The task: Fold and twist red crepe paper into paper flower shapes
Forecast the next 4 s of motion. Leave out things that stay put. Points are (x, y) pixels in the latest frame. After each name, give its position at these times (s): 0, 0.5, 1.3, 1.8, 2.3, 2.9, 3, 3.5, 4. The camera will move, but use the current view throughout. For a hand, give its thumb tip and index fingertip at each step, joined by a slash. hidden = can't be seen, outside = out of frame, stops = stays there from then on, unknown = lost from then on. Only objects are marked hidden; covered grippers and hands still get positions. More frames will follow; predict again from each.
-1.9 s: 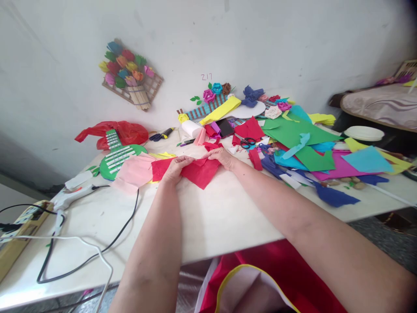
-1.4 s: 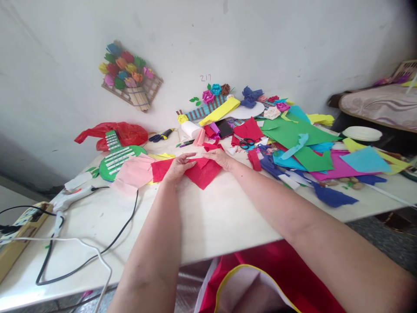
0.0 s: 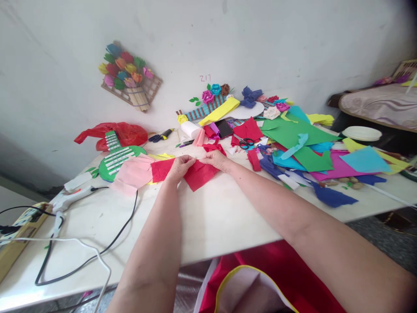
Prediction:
red crepe paper sheet: (201, 175) (202, 171) (200, 163) (203, 165) stops
right hand: (199, 161)/(204, 163) (204, 153)/(208, 156) (203, 151)/(204, 155) (201, 157)/(200, 153) (199, 163)/(199, 158) stops

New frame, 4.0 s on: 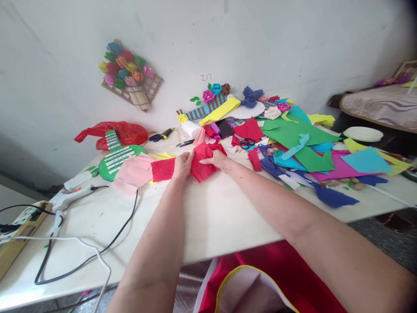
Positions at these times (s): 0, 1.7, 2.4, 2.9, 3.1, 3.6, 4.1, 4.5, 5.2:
right hand: (199, 162)/(199, 155) (203, 155)/(200, 154) (203, 155)/(198, 150) (204, 158)/(198, 154) (205, 159)/(198, 156) (204, 160)/(197, 158) (203, 161)/(197, 159) (206, 155)/(197, 153) (200, 155)/(206, 161)

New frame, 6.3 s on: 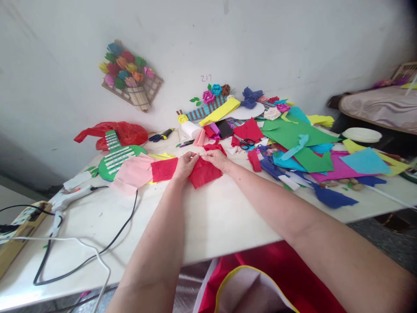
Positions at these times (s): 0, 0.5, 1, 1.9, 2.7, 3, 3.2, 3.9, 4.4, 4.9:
red crepe paper sheet: (204, 172) (202, 172) (203, 173) (205, 174) (204, 173) (203, 173) (202, 169) (202, 166) (209, 167) (207, 162)
right hand: (202, 157)/(208, 161) (200, 157)/(208, 161) (198, 160)/(205, 162) (199, 165)/(206, 165) (200, 159)/(208, 163) (200, 159)/(206, 162) (201, 156)/(207, 161) (202, 155)/(204, 156) (202, 155)/(205, 156) (203, 154)/(204, 152)

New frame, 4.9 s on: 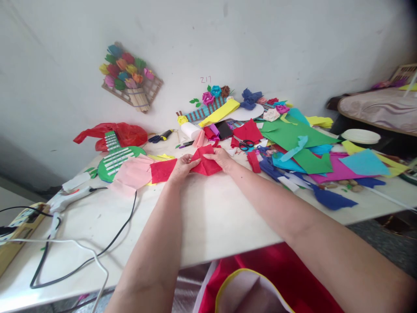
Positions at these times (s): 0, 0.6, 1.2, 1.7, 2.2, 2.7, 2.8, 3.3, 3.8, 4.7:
left hand: (201, 160)/(196, 160) (198, 156)/(196, 162) stops
right hand: (203, 155)/(204, 153) (201, 158)/(202, 159) (202, 157)/(199, 155) (202, 157)/(199, 154) (206, 159)/(197, 158) (205, 159)/(197, 159) (204, 155)/(198, 155) (201, 156)/(208, 161) stops

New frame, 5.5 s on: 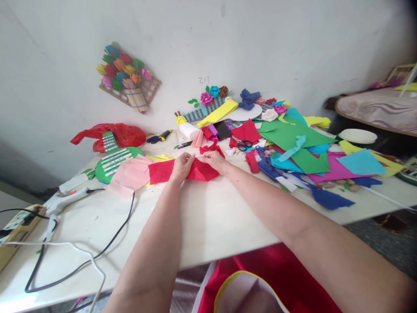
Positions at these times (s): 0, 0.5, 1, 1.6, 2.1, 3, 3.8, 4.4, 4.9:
red crepe paper sheet: (202, 170) (201, 170) (198, 163) (194, 158) (198, 162) (203, 161) (202, 163) stops
left hand: (196, 155)/(192, 162) (195, 154)/(192, 162) (189, 152)/(187, 159) (179, 150)/(180, 157) (192, 155)/(191, 159) (196, 160)/(195, 161) (195, 160)/(196, 159) stops

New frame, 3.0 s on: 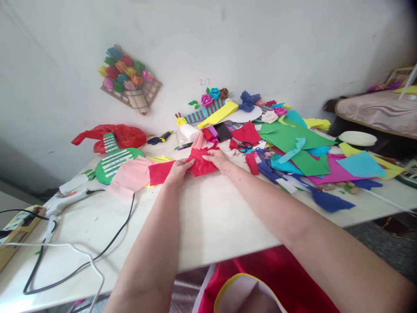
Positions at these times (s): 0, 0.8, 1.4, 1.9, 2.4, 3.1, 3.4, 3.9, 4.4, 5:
red crepe paper sheet: (203, 163) (202, 165) (201, 166) (200, 167) (199, 167) (199, 168) (199, 169) (199, 168) (199, 169) (202, 172)
left hand: (196, 161)/(195, 163) (195, 161)/(196, 161) (193, 162)/(195, 158) (192, 161)/(194, 159) (196, 162)/(192, 155) (200, 163)/(196, 156) stops

